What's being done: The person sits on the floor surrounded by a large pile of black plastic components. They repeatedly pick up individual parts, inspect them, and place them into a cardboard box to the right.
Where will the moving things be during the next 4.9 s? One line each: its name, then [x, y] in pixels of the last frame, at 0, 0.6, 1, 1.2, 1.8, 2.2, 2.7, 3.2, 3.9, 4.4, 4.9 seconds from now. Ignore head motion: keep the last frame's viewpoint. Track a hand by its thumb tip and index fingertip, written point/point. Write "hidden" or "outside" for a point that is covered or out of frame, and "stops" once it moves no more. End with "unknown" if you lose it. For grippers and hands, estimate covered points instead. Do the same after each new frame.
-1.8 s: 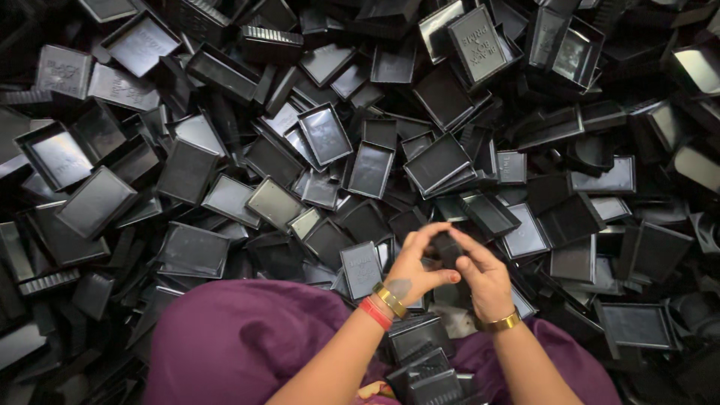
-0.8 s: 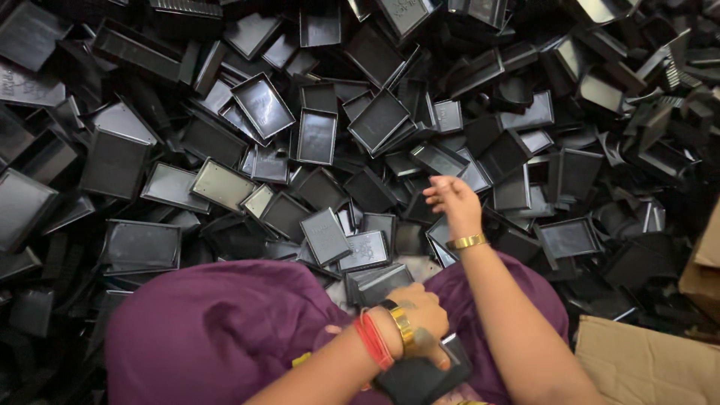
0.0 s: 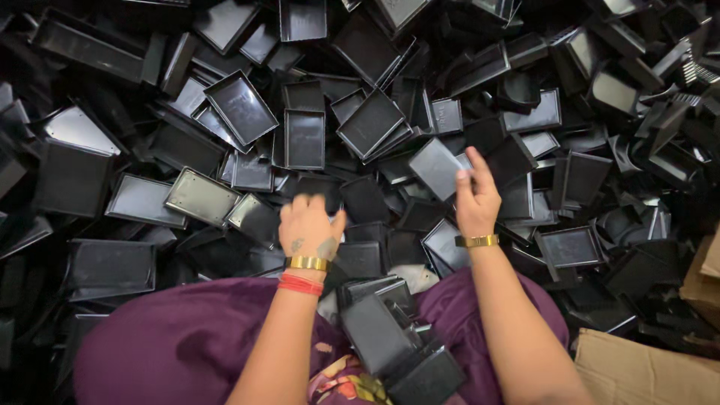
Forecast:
black ribbed plastic cover: [439, 169] [438, 175] [406, 196] [412, 192] [391, 197] [390, 197] [401, 194] [411, 201] [415, 198] [398, 201] [407, 250]
black plastic tray: [336, 222] [352, 206] [386, 193] [378, 193] [381, 201] [387, 201] [399, 198] [408, 207] [408, 206] [396, 206] [405, 252]
left hand: [343, 219]/[325, 200] [349, 208]/[341, 190] [390, 214]/[381, 176] [389, 211]/[368, 178] [392, 218]/[368, 183] [375, 191]/[359, 182] [385, 194]/[369, 181] [423, 217]/[403, 169] [411, 200]/[406, 183] [392, 190]/[373, 188] [310, 180]/[287, 180]
right hand: [452, 174]/[469, 150] [421, 193]/[446, 167] [394, 214]/[416, 177] [410, 209]/[417, 177] [399, 222]/[398, 189] [396, 227]/[401, 194] [431, 200]/[428, 187] [426, 189]/[421, 175] [430, 198]/[421, 177] [406, 217]/[405, 192] [424, 227]/[416, 223]

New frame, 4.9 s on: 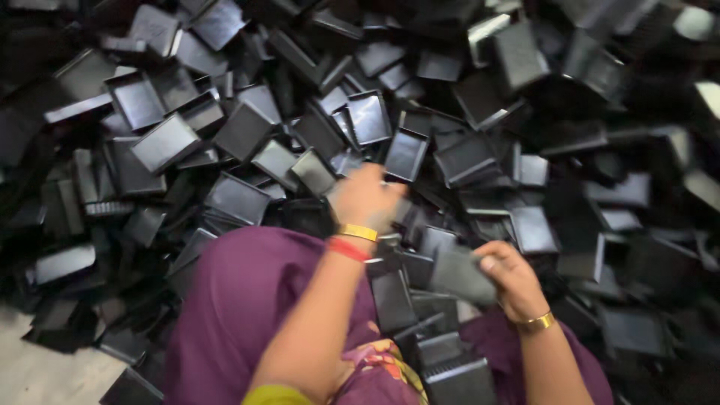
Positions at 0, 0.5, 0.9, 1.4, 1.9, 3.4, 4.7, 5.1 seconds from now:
black ribbed plastic cover: hidden hidden hidden [450, 235] [488, 225] [480, 224] [450, 400] hidden
black plastic tray: [314, 173] [314, 173] [314, 173] [314, 173] [313, 169] [465, 219] [447, 401] hidden
left hand: [397, 189]/[377, 184] [324, 215]/[305, 206] [347, 231]/[325, 218] [433, 245]/[430, 241] [322, 165]/[289, 153] [481, 228]/[465, 192] [442, 247]/[431, 223] [406, 203]/[403, 194]
right hand: [482, 265]/[476, 259] [454, 260]/[454, 255] [454, 254]/[455, 248] [441, 261]/[444, 233] [471, 237]/[482, 218] [480, 242]/[481, 221] [501, 242]/[499, 239] [476, 192]/[480, 178]

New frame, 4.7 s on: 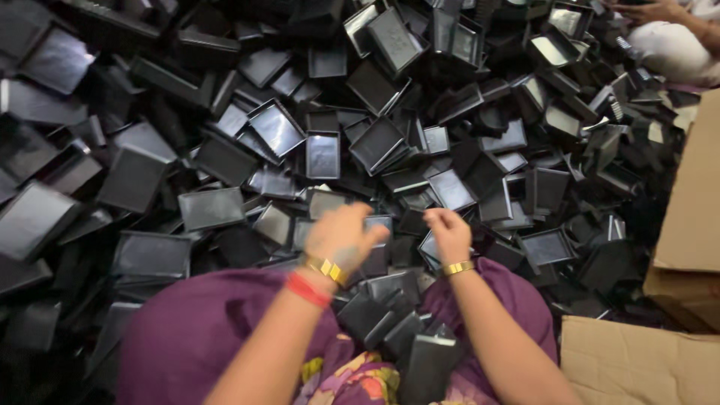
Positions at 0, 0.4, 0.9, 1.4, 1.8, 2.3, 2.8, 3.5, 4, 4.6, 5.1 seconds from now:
black plastic cover: hidden hidden hidden [417, 178] [415, 193] [391, 204] [396, 231] [392, 281] hidden hidden hidden
black plastic tray: hidden hidden hidden hidden [317, 217] [353, 195] [392, 236] [391, 286] hidden hidden hidden
black ribbed plastic cover: hidden hidden hidden hidden hidden hidden [402, 186] [381, 183] [415, 188] [384, 198] [380, 223]
black plastic tray: hidden hidden hidden hidden hidden hidden hidden hidden [338, 219] [370, 217] [374, 232]
left hand: [382, 232]/[365, 213] [336, 201]/[331, 194] [335, 200]/[324, 180] [335, 229]/[337, 215] [335, 231]/[335, 210] [370, 210]/[345, 174] [404, 250]/[383, 225] [348, 228]/[342, 199] [348, 231]/[344, 198] [371, 212]/[358, 197] [364, 199]/[360, 204]
right hand: [430, 210]/[427, 208] [396, 172]/[396, 159] [427, 210]/[427, 197] [431, 193]/[436, 175] [412, 212]/[428, 176] [404, 214]/[397, 195] [437, 210]/[413, 199] [387, 199]/[393, 177] [411, 212]/[428, 197] [390, 213]/[386, 191] [383, 246]/[373, 217]

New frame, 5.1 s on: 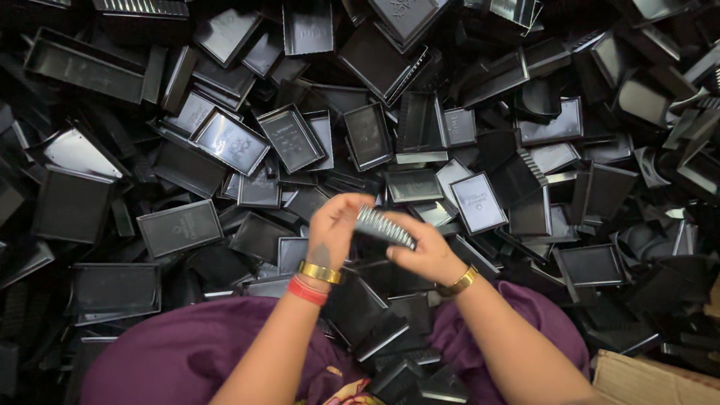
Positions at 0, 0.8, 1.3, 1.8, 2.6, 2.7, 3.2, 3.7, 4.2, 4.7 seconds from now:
black ribbed plastic cover: [386, 226] [375, 355] hidden hidden hidden hidden hidden hidden hidden hidden
black plastic tray: [380, 233] [373, 357] hidden hidden hidden hidden hidden hidden hidden hidden
black ribbed plastic cover: [413, 185] [398, 200] [399, 204] [393, 212] [377, 218] [378, 228] [375, 372] stops
black plastic tray: hidden [316, 203] [380, 202] [364, 208] [372, 224] [374, 232] hidden hidden hidden hidden
glossy black plastic cover: [478, 202] [478, 202] [478, 202] [478, 202] [478, 202] [478, 202] [466, 187] [437, 177] [397, 205] [415, 200]
embossed black plastic tray: hidden hidden hidden hidden hidden hidden [358, 194] [355, 182] [364, 247] [287, 200]
left hand: [365, 203]/[362, 205] [309, 197]/[305, 179] [391, 223]/[388, 209] [392, 235]/[365, 176] [366, 208]/[352, 199] [363, 207]/[346, 209] [372, 236]/[372, 222] [350, 211]/[346, 207] [359, 228]/[386, 236] [290, 194]/[290, 183]
right hand: [388, 256]/[377, 219] [403, 225]/[414, 205] [411, 217]/[405, 192] [409, 234]/[398, 203] [384, 245]/[382, 213] [383, 252]/[378, 224] [454, 213]/[471, 172] [434, 197]/[441, 167] [394, 228]/[384, 205] [435, 204]/[406, 194]

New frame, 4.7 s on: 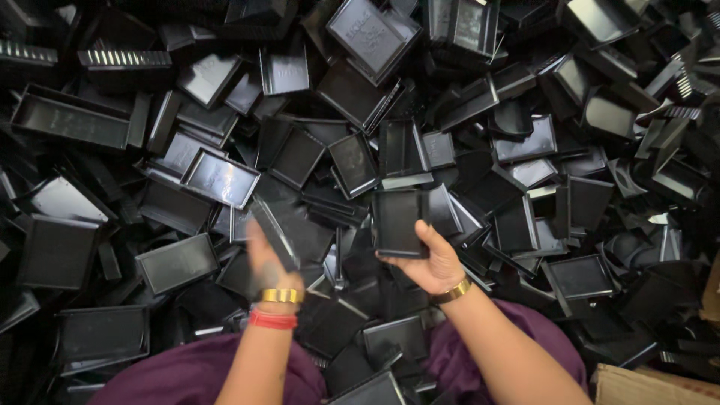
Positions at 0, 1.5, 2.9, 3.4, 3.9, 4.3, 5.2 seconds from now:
glossy black plastic cover: [402, 223] [395, 249] [443, 323] stops
black plastic tray: hidden [374, 237] [445, 328] [445, 328] hidden hidden hidden
black plastic tray: hidden hidden [330, 235] [339, 239] [332, 218] [339, 227] [359, 236]
black plastic cover: hidden hidden [408, 225] [431, 209] [433, 204] [423, 206] [393, 240]
left hand: [278, 224]/[278, 213] [377, 264]/[365, 212] [347, 257]/[317, 209] [363, 263]/[342, 211] [352, 234]/[318, 195] [354, 239]/[326, 200] [368, 256]/[353, 203]
right hand: [422, 225]/[393, 216] [408, 260]/[391, 229] [410, 229]/[424, 208] [430, 214]/[437, 187] [442, 220]/[447, 194] [428, 221]/[437, 205] [407, 249]/[393, 222]

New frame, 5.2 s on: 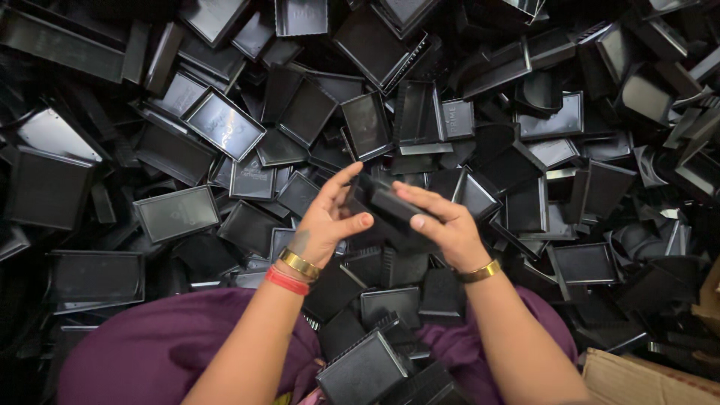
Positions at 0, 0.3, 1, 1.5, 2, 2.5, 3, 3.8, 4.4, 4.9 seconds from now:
black plastic tray: [364, 202] [386, 221] hidden hidden hidden hidden hidden hidden hidden hidden
black ribbed plastic cover: hidden hidden hidden [401, 176] [398, 189] [394, 203] [394, 211] [356, 385] hidden hidden
black plastic tray: hidden hidden hidden hidden [340, 176] [370, 187] [382, 213] [353, 389] hidden hidden
black ribbed plastic cover: hidden hidden hidden hidden hidden [374, 157] [374, 157] [374, 157] [354, 179] [337, 154]
black plastic tray: hidden hidden hidden hidden hidden hidden hidden hidden [391, 196] [437, 170]
left hand: [372, 224]/[361, 168] [395, 240]/[383, 199] [361, 189]/[368, 166] [318, 178]/[313, 170] [345, 198]/[335, 171] [376, 205]/[368, 166] [386, 209]/[376, 184] [380, 246]/[367, 198] [373, 188]/[351, 157] [367, 154]/[341, 134]
right hand: [412, 221]/[401, 191] [424, 231]/[408, 202] [417, 179]/[426, 146] [400, 201]/[416, 185] [392, 205]/[404, 177] [413, 215]/[400, 185] [398, 241]/[389, 191] [394, 202]/[401, 191] [378, 227]/[393, 168] [439, 188]/[439, 171]

